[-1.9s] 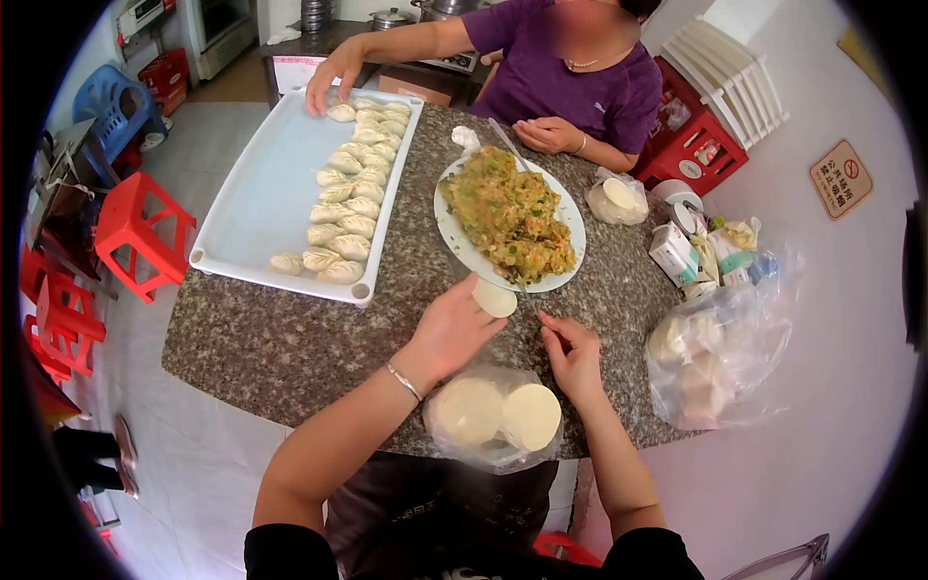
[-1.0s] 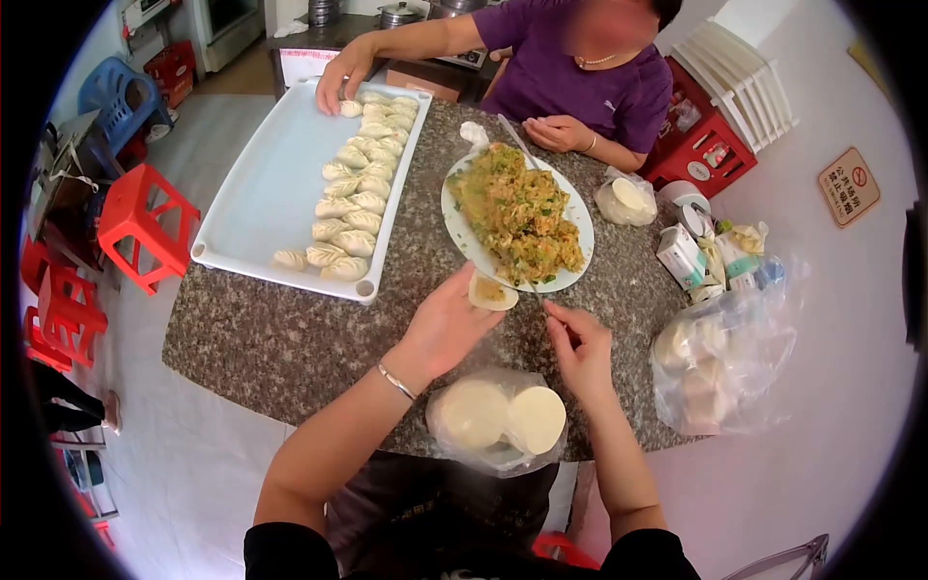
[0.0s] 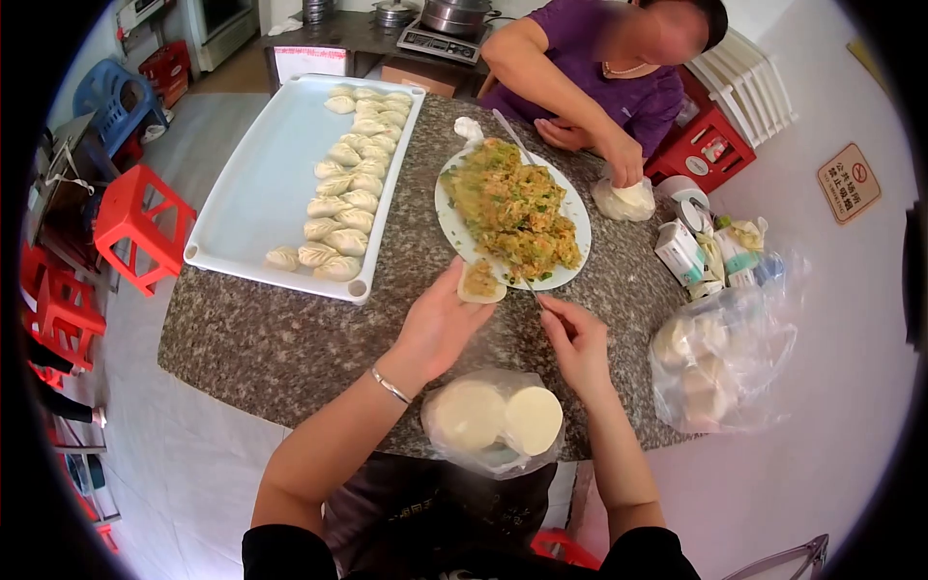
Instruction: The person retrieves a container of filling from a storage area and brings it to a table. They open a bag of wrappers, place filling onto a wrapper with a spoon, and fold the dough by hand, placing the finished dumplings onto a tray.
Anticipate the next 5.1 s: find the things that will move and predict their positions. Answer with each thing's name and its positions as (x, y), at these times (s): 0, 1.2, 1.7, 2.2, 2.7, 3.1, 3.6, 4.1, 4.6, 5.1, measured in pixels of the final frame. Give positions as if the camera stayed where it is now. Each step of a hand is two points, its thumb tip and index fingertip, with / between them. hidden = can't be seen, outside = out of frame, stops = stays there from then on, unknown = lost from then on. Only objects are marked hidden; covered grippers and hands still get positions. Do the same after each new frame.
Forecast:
dumpling wrapper (filled and folded into a dumpling): (481, 283) (488, 289) (463, 276) (486, 273) (510, 289) (515, 292) (508, 287) (521, 304) stops
metal spoon: (534, 293) (523, 314) (510, 289) (526, 293) (522, 288) (520, 284) stops
left hand: (455, 257)/(487, 255) (462, 268)/(489, 265) (439, 255)/(464, 255) (497, 299)/(491, 254) (506, 305)/(501, 264) (505, 308)/(511, 286) (497, 301)/(503, 282) (506, 312)/(514, 297) (506, 313)/(516, 301) (504, 310)/(509, 298)
right hand: (547, 319)/(543, 302) (542, 338)/(538, 323) (528, 315)/(522, 300) (533, 313)/(535, 293) (533, 307)/(529, 288) (535, 302)/(531, 290) (525, 299)/(526, 291) (532, 300)/(532, 297) stops

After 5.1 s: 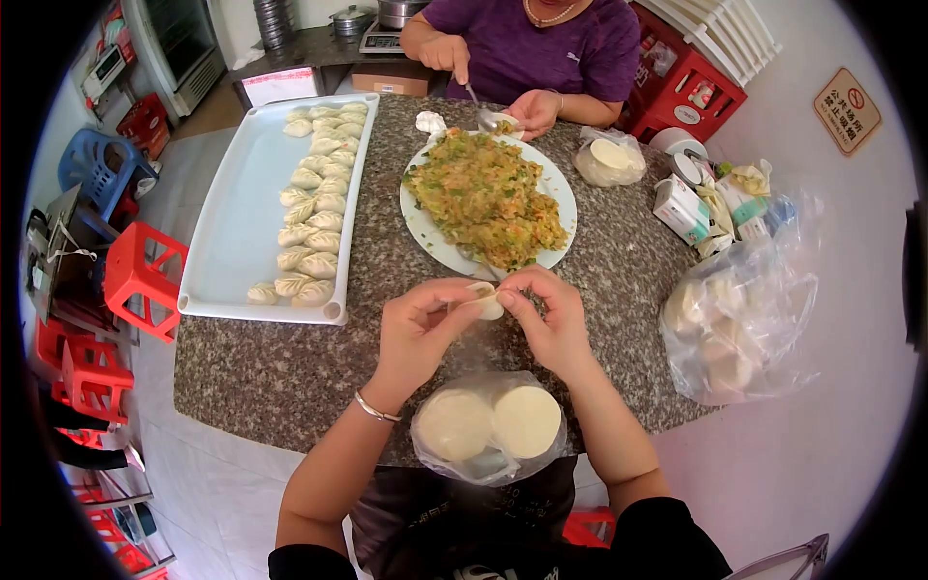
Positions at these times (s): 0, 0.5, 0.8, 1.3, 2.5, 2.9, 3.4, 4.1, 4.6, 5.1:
dumpling wrapper (filled and folded into a dumpling): (486, 302) (477, 309) (494, 307) (491, 308) (491, 317) (493, 316) (487, 321) (487, 324) (481, 315) (482, 317)

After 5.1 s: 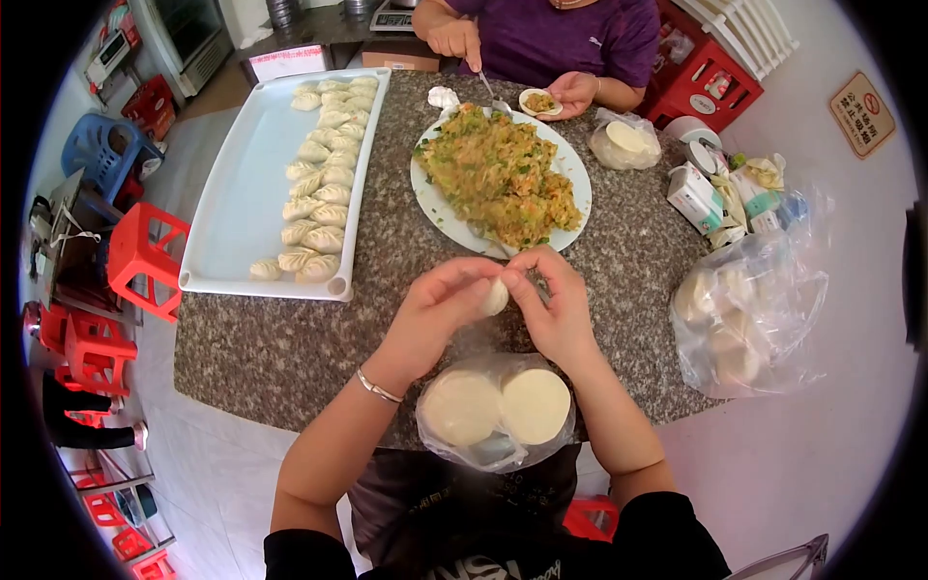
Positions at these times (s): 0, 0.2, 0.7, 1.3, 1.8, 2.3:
dumpling wrapper (filled and folded into a dumpling): (494, 296) (503, 295) (498, 303) (242, 232) hidden hidden
left hand: (483, 283)/(497, 270) (479, 283)/(504, 276) (478, 289)/(508, 275) (248, 232)/(244, 215) (251, 244)/(251, 214) (463, 466)/(450, 421)
right hand: (508, 280)/(514, 270) (523, 272)/(515, 256) (534, 270)/(526, 245) (557, 263)/(542, 250) (645, 366)/(640, 349) (569, 447)/(589, 408)

